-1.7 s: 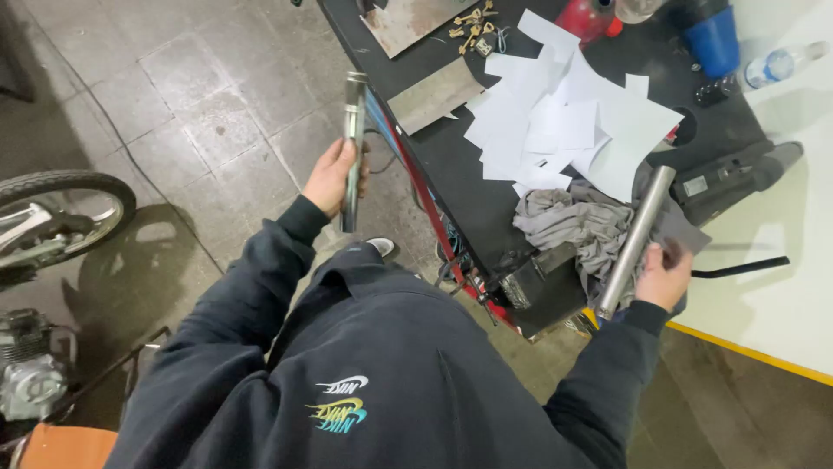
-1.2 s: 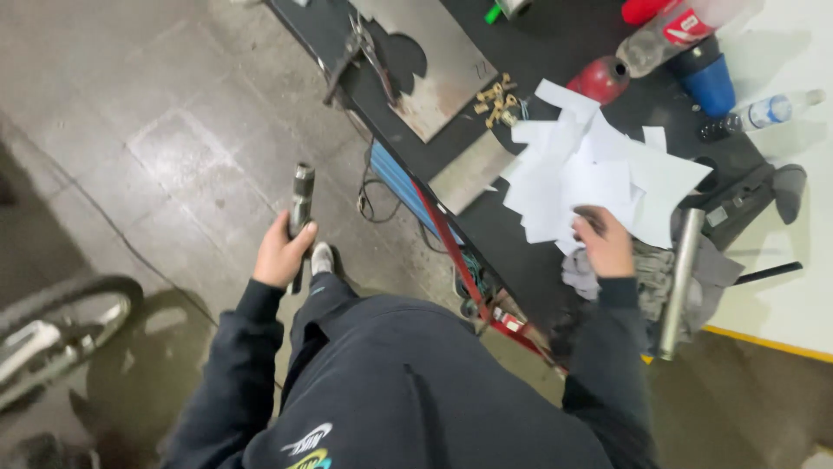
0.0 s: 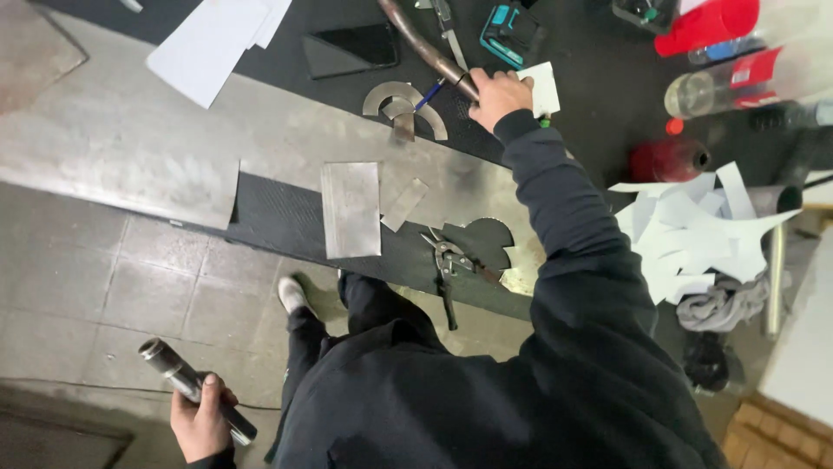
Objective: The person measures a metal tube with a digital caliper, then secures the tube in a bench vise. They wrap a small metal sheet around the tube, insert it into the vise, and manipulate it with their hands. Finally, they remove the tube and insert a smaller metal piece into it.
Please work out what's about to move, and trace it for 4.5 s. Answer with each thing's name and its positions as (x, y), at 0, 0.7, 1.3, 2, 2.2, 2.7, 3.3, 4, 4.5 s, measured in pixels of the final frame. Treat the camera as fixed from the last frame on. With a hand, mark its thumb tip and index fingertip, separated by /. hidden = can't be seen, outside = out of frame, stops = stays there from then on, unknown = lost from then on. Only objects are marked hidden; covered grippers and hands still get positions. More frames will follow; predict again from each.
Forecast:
short metal tube with stepped end: (195, 388) (112, 310) (136, 190) (95, 207) (85, 228) (95, 236) (64, 202) (87, 215) (97, 214)
digital caliper: (446, 23) (459, 39) (373, 30) (289, 127) (271, 133) (234, 136) (199, 143) (140, 192) (127, 194)
small square metal sheet: (539, 89) (524, 97) stops
left hand: (212, 376)/(210, 379) (135, 316)/(131, 314) (161, 207)/(146, 180) (148, 222)/(131, 179) (126, 218)/(89, 152) (149, 234)/(100, 155) (116, 212)/(33, 110) (127, 207)/(81, 146) (130, 206)/(107, 171)
right hand: (473, 110)/(477, 80) (457, 54)/(471, 51) (334, 47)/(370, 29) (200, 177)/(179, 117) (184, 188)/(159, 131) (147, 190)/(109, 131) (129, 189)/(101, 139) (90, 249)/(40, 190) (100, 244)/(58, 184)

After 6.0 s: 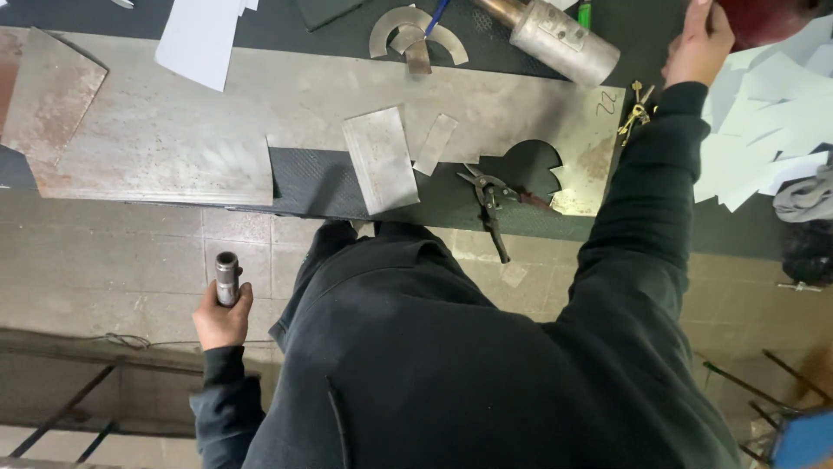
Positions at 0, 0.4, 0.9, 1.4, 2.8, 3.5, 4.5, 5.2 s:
short metal tube with stepped end: (228, 280) (241, 289) (247, 280) (247, 261) (502, 258) (640, 273) (801, 264) (816, 267)
digital caliper: hidden (651, 38) (647, 49) (632, 77) stops
flat curved metal piece: (446, 39) (446, 39) (446, 39) (434, 52) (609, 359) (714, 192) (798, 222) (798, 222)
left hand: (247, 286)/(235, 274) (258, 294)/(245, 287) (264, 288)/(249, 289) (262, 276)/(245, 273) (493, 282)/(490, 263) (637, 296)/(627, 277) (808, 277)/(784, 263) outside/(812, 258)
right hand: outside (653, 26)/(666, 21) (658, 42)/(667, 29) (431, 63)/(430, 46) (608, 366)/(606, 351) (751, 181)/(752, 176) (764, 325)/(757, 317) (746, 309)/(737, 303)

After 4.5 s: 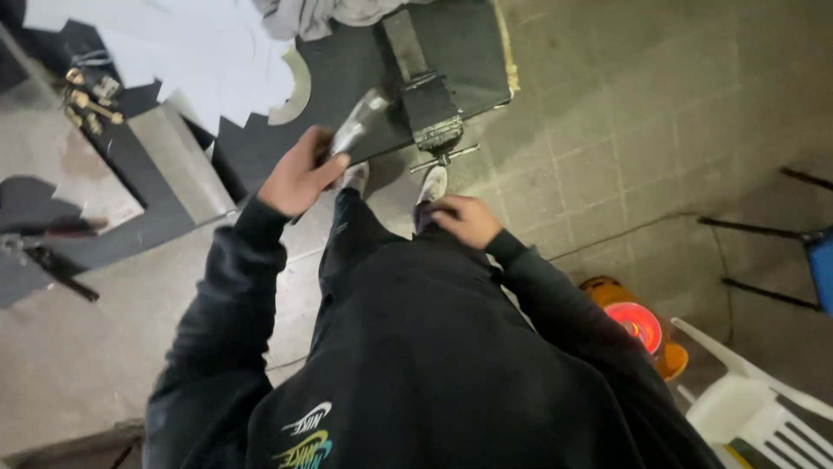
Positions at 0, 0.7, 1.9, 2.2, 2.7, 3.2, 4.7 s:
short metal tube with stepped end: (344, 141) (367, 134) (382, 162) (389, 141) (356, 128) (319, 147) (387, 141)
bench vise handle: (444, 159) (444, 159) (413, 176) (422, 156) (423, 142) (411, 157) (423, 162)
left hand: (344, 156)/(338, 148) (371, 122)/(382, 119) (381, 161)/(378, 141) (390, 144)/(382, 143) (355, 135)/(349, 130) (316, 154)/(316, 154) (385, 146)/(380, 146)
right hand: (435, 217)/(431, 209) (434, 201)/(432, 196) (400, 165)/(393, 178) (394, 152)/(392, 166) (396, 142)/(397, 147) (391, 154)/(383, 159) (430, 197)/(416, 181)

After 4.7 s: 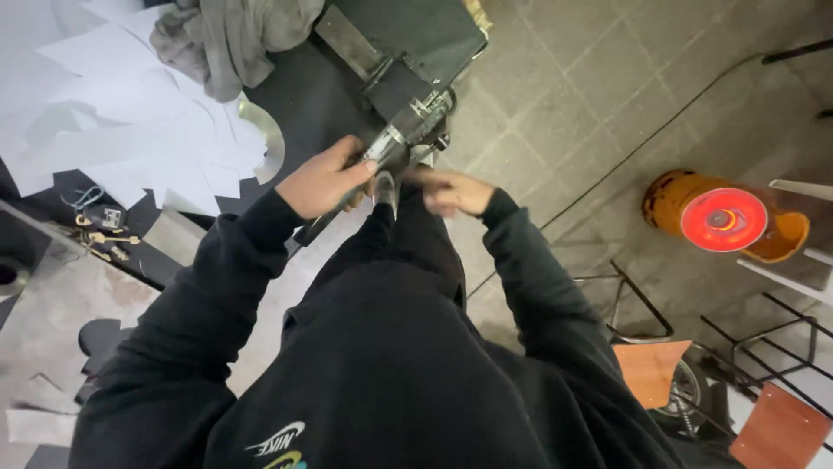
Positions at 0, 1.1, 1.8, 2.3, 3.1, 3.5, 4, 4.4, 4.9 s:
short metal tube with stepped end: (375, 156) (375, 159) (381, 151) (379, 161) (386, 155) (388, 149) stops
bench vise handle: (423, 156) (458, 133) (446, 151) (426, 161) (429, 169) (456, 149) (478, 122) (472, 126) (469, 131)
left hand: (374, 164)/(370, 164) (376, 168)/(376, 173) (383, 164)/(383, 167) (384, 164)/(390, 134) (390, 170)/(394, 139) (390, 171)/(382, 133) stops
right hand: (446, 187)/(425, 177) (480, 167)/(475, 115) (469, 178)/(454, 163) (431, 199)/(414, 166) (434, 213)/(409, 180) (472, 183)/(459, 135) (486, 147)/(492, 100) (468, 146)/(510, 98) (474, 157)/(497, 100)

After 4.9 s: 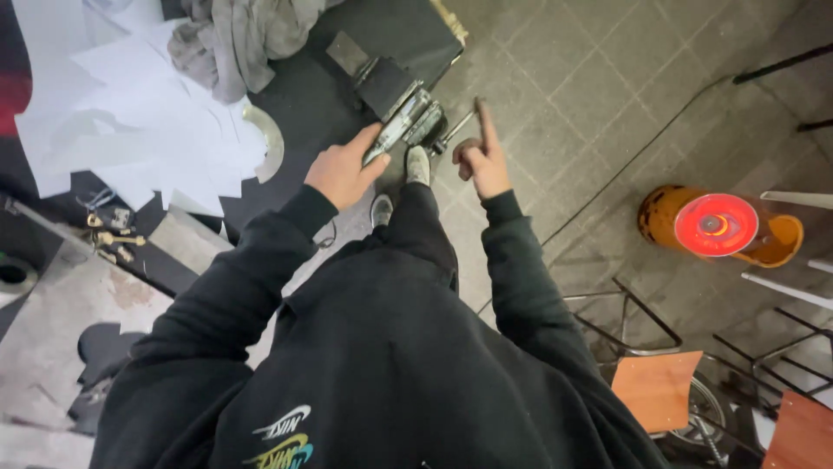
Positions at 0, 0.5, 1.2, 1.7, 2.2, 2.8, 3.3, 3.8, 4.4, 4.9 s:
short metal tube with stepped end: (385, 138) (383, 135) (385, 134) (383, 135) (386, 135) (387, 143) (388, 149) (390, 150) (368, 157) (368, 157)
bench vise handle: (457, 128) (445, 146) (432, 145) (444, 144) (439, 112) (441, 105) (460, 122) (462, 119) (457, 124) (457, 124)
left hand: (385, 159)/(377, 125) (382, 158)/(374, 124) (384, 158)/(377, 125) (383, 157)/(376, 123) (387, 158)/(379, 124) (387, 164)/(381, 129) (389, 167)/(385, 135) (395, 163)/(389, 132) (288, 221)/(259, 193) (102, 400)/(103, 398)
right hand: (463, 150)/(480, 99) (442, 169)/(446, 143) (432, 188)/(416, 141) (438, 138)/(454, 162) (450, 87)/(462, 77) (451, 62)/(464, 62) (486, 45)/(493, 49) (490, 48)/(493, 41) (515, 40)/(506, 49) (432, 204)/(437, 197)

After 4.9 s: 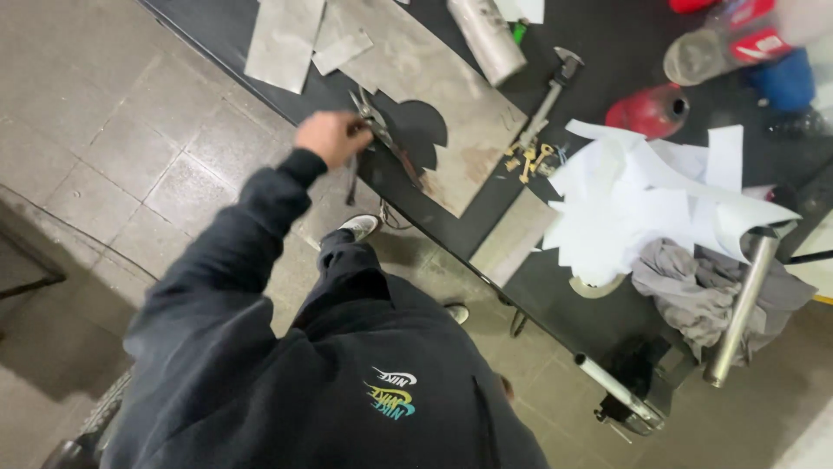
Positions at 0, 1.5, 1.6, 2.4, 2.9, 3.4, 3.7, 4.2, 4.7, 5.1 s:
small rectangular metal strip: (342, 50) (342, 50) (333, 58) (485, 266) (555, 392) (603, 389) (602, 385) (594, 379) (582, 374) (586, 381)
left hand: (369, 134)/(360, 125) (354, 27)/(331, 2) (352, 57)/(331, 22) (483, 267)/(480, 254) (576, 371)/(563, 357) (621, 371)/(616, 357) (618, 366)/(593, 359) (608, 361)/(585, 360) (592, 357)/(571, 359) (614, 378)/(616, 354)
right hand: (499, 373)/(497, 372) (421, 390)/(422, 390) (414, 393)/(422, 389) (449, 304)/(468, 283) (534, 402)/(528, 399) (587, 397)/(578, 393) (585, 397)/(569, 388) (577, 388)/(563, 384) (572, 375)/(561, 361) (573, 382)/(561, 377)

